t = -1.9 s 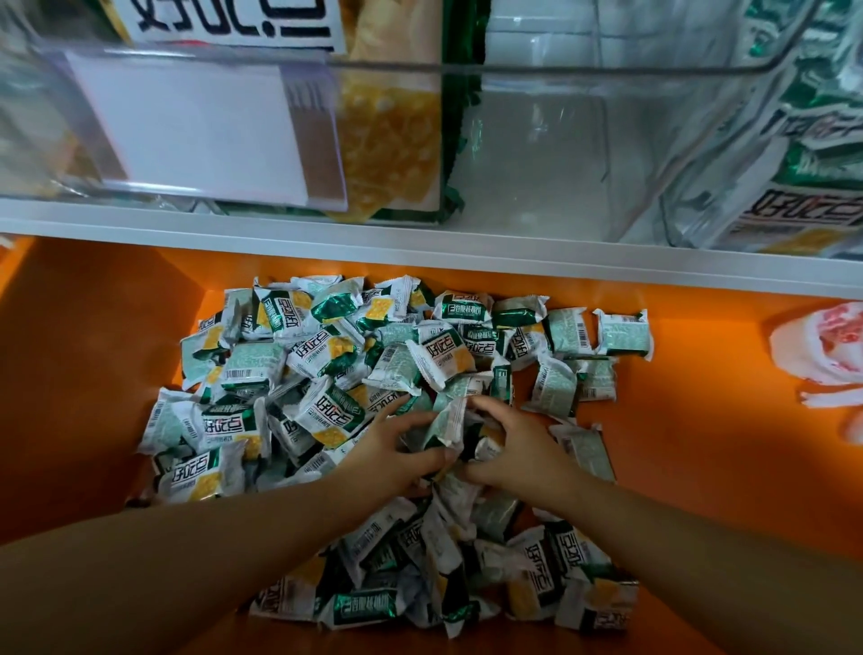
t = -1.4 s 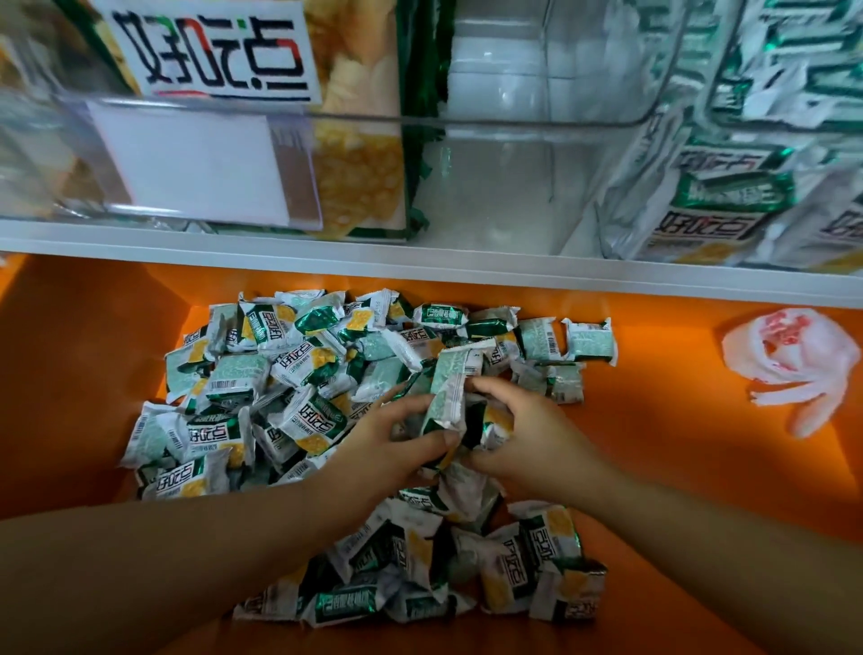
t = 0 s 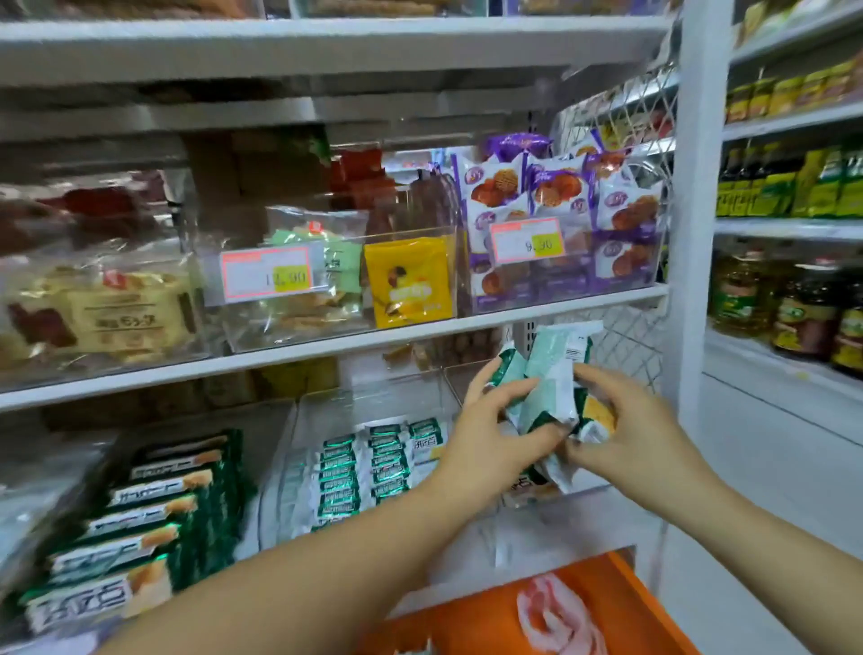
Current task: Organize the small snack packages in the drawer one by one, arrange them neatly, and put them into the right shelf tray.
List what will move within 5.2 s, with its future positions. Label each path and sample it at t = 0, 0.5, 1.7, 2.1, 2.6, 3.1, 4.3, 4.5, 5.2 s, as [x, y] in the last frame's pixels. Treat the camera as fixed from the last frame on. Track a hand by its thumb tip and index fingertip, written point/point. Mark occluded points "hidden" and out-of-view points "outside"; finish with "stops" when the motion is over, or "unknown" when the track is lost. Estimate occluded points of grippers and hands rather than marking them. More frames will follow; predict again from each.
bunch of green-white snack packets: [550, 398] [555, 427] hidden hidden hidden hidden hidden hidden hidden
green-white snack packet: hidden hidden [514, 378] [511, 381] [441, 403] [405, 410] [431, 432] [433, 442] hidden
pair of green-white snack packets: hidden hidden [557, 386] [552, 387] [513, 394] [472, 409] [491, 394] [487, 394] [453, 422]
left hand: [568, 431]/[555, 383] [563, 428]/[555, 427] [524, 382]/[535, 396] [535, 402]/[531, 407] [437, 403]/[442, 389] [401, 432]/[399, 410] [434, 445]/[429, 431] [430, 450]/[427, 429] [444, 444]/[474, 363]
right hand: [560, 444]/[542, 370] [548, 451]/[548, 403] [539, 408]/[557, 372] [542, 403]/[550, 348] [498, 405]/[503, 389] [456, 419]/[468, 390] [481, 403]/[491, 375] [477, 404]/[490, 371] [434, 450]/[455, 357]

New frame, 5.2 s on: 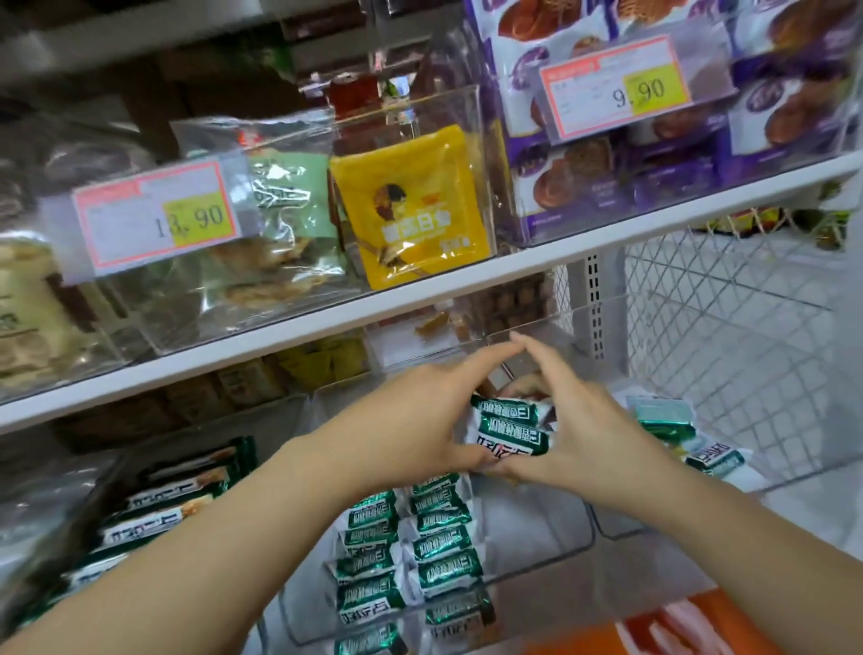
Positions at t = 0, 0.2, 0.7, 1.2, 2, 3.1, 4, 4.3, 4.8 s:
pair of green-white snack packets: [510, 429] [501, 443] [480, 417] [498, 467] [513, 475] stops
green-white snack packet: hidden hidden hidden hidden [623, 393] [601, 370] [522, 380] [519, 391] [493, 389]
green-white snack packet: hidden hidden hidden hidden [711, 466] [670, 392] [577, 401] [563, 426] [500, 419]
left hand: [498, 454]/[531, 328] [501, 476]/[502, 389] [475, 430]/[454, 387] [493, 478]/[490, 430] [500, 383]/[515, 366] [585, 371]/[546, 356] [508, 346]/[492, 365] [514, 361]/[508, 384] [500, 434]/[481, 382]
right hand: [484, 466]/[500, 323] [483, 478]/[490, 351] [524, 440]/[528, 401] [541, 439]/[538, 422] [628, 410]/[623, 394] [671, 407]/[666, 368] [573, 398]/[566, 324] [552, 425]/[542, 364] [548, 404]/[540, 369]

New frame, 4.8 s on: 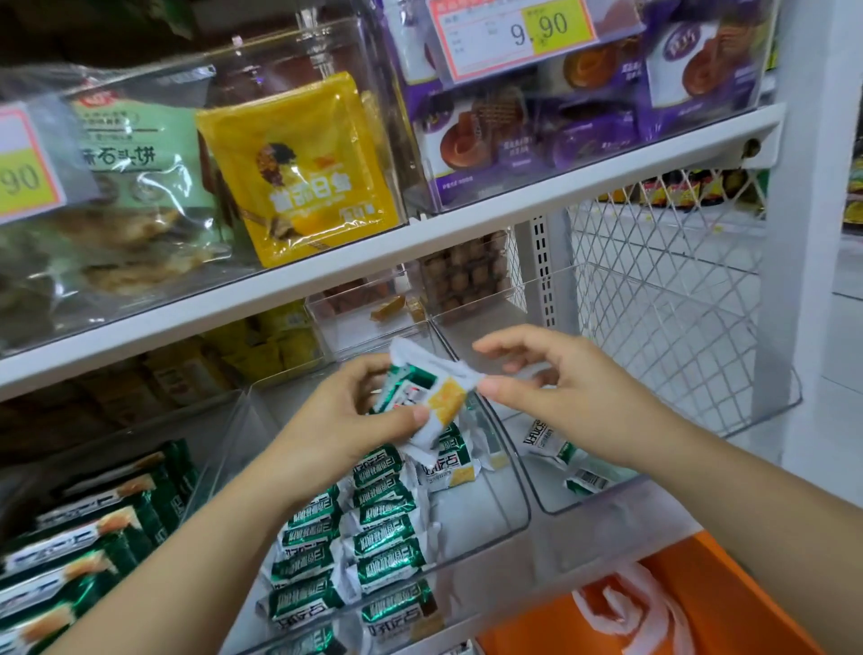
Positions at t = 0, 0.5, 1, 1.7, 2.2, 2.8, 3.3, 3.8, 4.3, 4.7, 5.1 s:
green-white snack packet: [411, 371] [443, 448] [436, 460] [444, 476] [444, 476] [444, 476] [444, 476] hidden hidden hidden hidden
green-white snack packet: [429, 402] [448, 466] [449, 476] [457, 500] [457, 500] [457, 500] [457, 500] [457, 500] hidden hidden hidden
green-white snack packet: [597, 477] [597, 477] [597, 477] [546, 368] [439, 404] [430, 411] [401, 422] [413, 426] [447, 436] [438, 498] [462, 506]
green-white snack packet: [547, 440] [547, 440] [547, 440] [547, 440] [547, 440] [548, 451] [540, 344] [431, 463] [456, 477] [444, 518] [470, 531]
left hand: [432, 418]/[414, 365] [454, 487]/[446, 442] [455, 483]/[439, 452] [461, 446]/[447, 429] [434, 417]/[429, 385] [422, 423]/[421, 391] [398, 428]/[392, 401] [424, 436]/[422, 422] [466, 486]/[441, 418] [467, 548]/[471, 446] [485, 543]/[493, 452]
right hand: [475, 384]/[467, 347] [488, 438]/[471, 415] [579, 427]/[575, 413] [544, 386]/[545, 355] [506, 388]/[483, 360] [556, 472]/[538, 425] [547, 366]/[559, 331] [447, 458]/[408, 419] [484, 470]/[468, 410] [496, 485]/[464, 405] [578, 381]/[568, 361]

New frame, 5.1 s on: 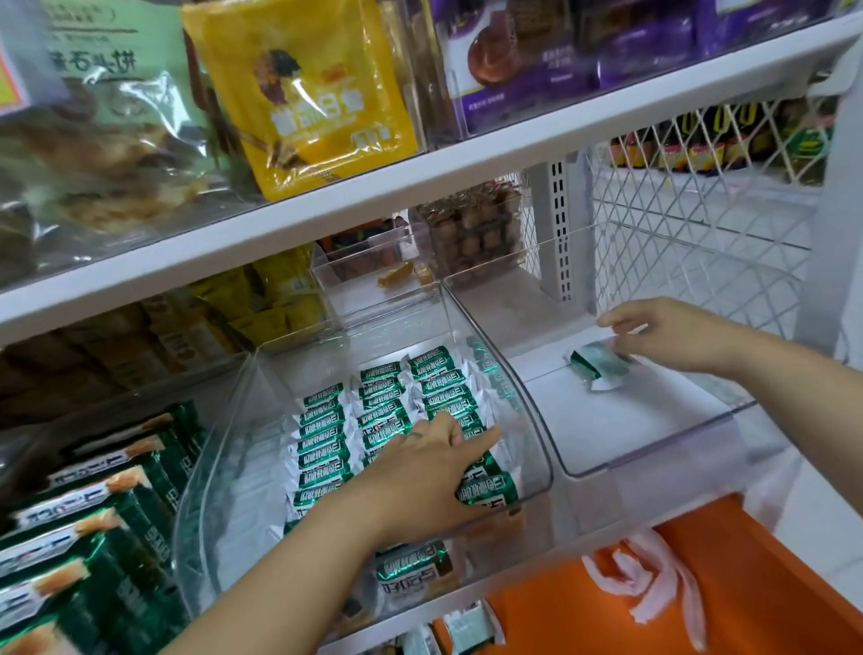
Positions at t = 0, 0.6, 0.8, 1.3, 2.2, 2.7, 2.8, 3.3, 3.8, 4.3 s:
green-white snack packet: [597, 365] [606, 400] [583, 340] [528, 333] [499, 504] [499, 518] [502, 519] [501, 523] stops
left hand: [501, 506]/[511, 415] [508, 498]/[487, 455] [509, 499]/[485, 461] [488, 354]/[492, 310] [510, 497]/[496, 480] [494, 506]/[500, 492] [492, 507]/[493, 499] [512, 493]/[518, 464] [496, 503]/[481, 413] [493, 490]/[478, 407]
right hand: [600, 343]/[589, 323] [610, 414]/[613, 384] [584, 346]/[587, 323] [540, 359]/[509, 320] [515, 390]/[506, 372] [517, 393]/[510, 372] [517, 391]/[509, 372] [515, 390]/[504, 371] [515, 393]/[505, 369] [517, 397]/[509, 379]

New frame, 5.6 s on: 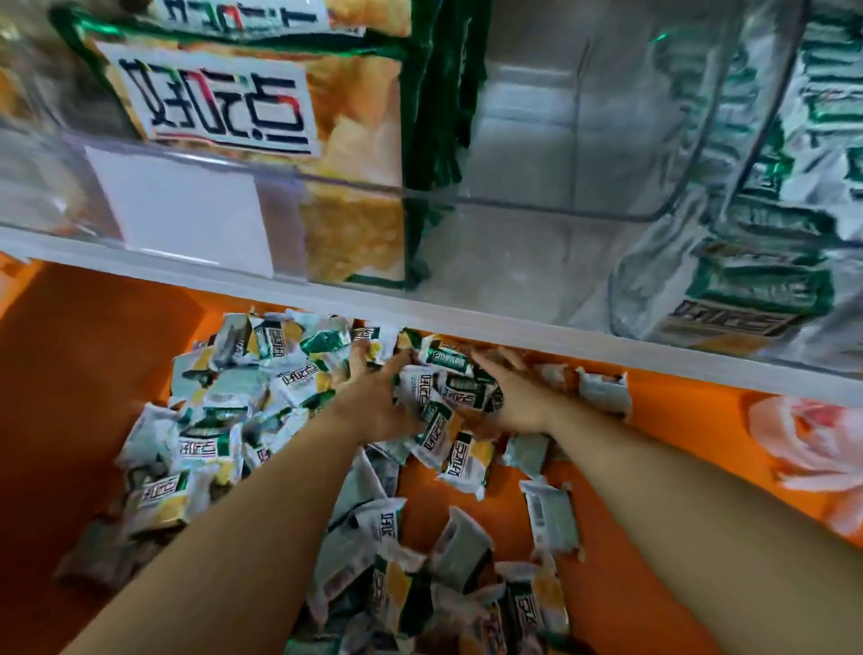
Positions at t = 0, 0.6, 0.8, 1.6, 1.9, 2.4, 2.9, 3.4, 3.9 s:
bunch of green-white snack packets: [449, 405] [583, 509] [606, 534] [592, 557] [584, 570] [699, 545] hidden hidden outside
left hand: [423, 421]/[412, 347] [570, 538]/[564, 462] [591, 553]/[578, 480] [562, 589]/[565, 481] [561, 600]/[569, 492] [656, 577]/[687, 445] unknown
right hand: [470, 435]/[472, 345] [620, 563]/[596, 462] [632, 586]/[611, 473] [614, 621]/[588, 491] [607, 627]/[583, 507] [701, 603]/[708, 478] unknown

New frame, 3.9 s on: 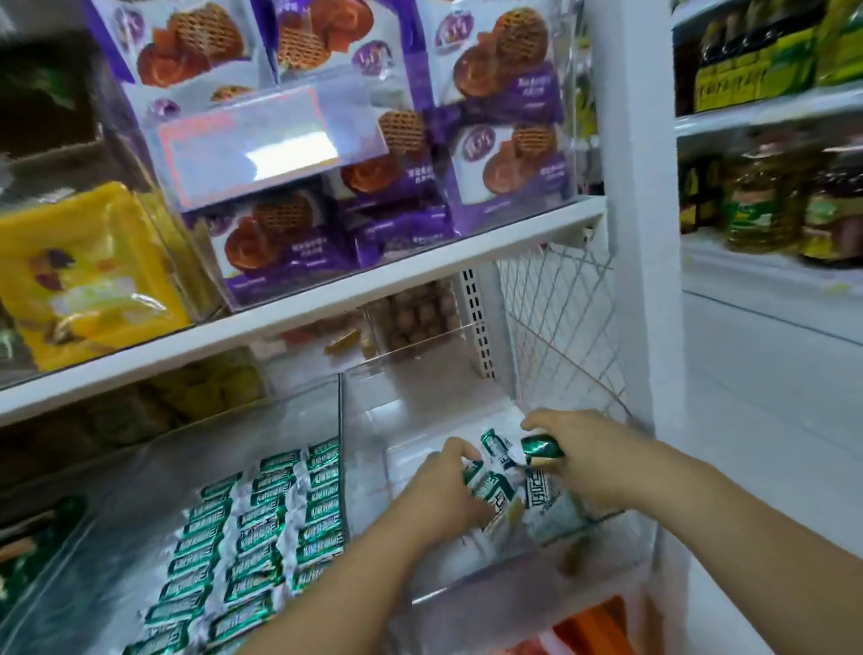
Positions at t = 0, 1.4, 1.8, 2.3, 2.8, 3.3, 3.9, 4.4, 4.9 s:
pair of green-white snack packets: hidden [513, 434] [466, 482] [384, 449] [375, 443] [371, 446] [348, 448] stops
green-white snack packet: hidden hidden hidden [502, 471] [502, 471] [502, 471] [424, 482] [378, 467] [360, 470]
left hand: [492, 505]/[483, 456] [493, 426]/[471, 396] [484, 496]/[469, 398] [347, 433]/[351, 427] [345, 433]/[353, 441] stops
right hand: [554, 462]/[509, 421] [500, 439]/[501, 409] [477, 505]/[457, 410] [424, 459]/[422, 411] [410, 446]/[415, 404] [412, 430]/[407, 391] [442, 470]/[393, 429] [406, 455]/[374, 442] [489, 555]/[482, 495]

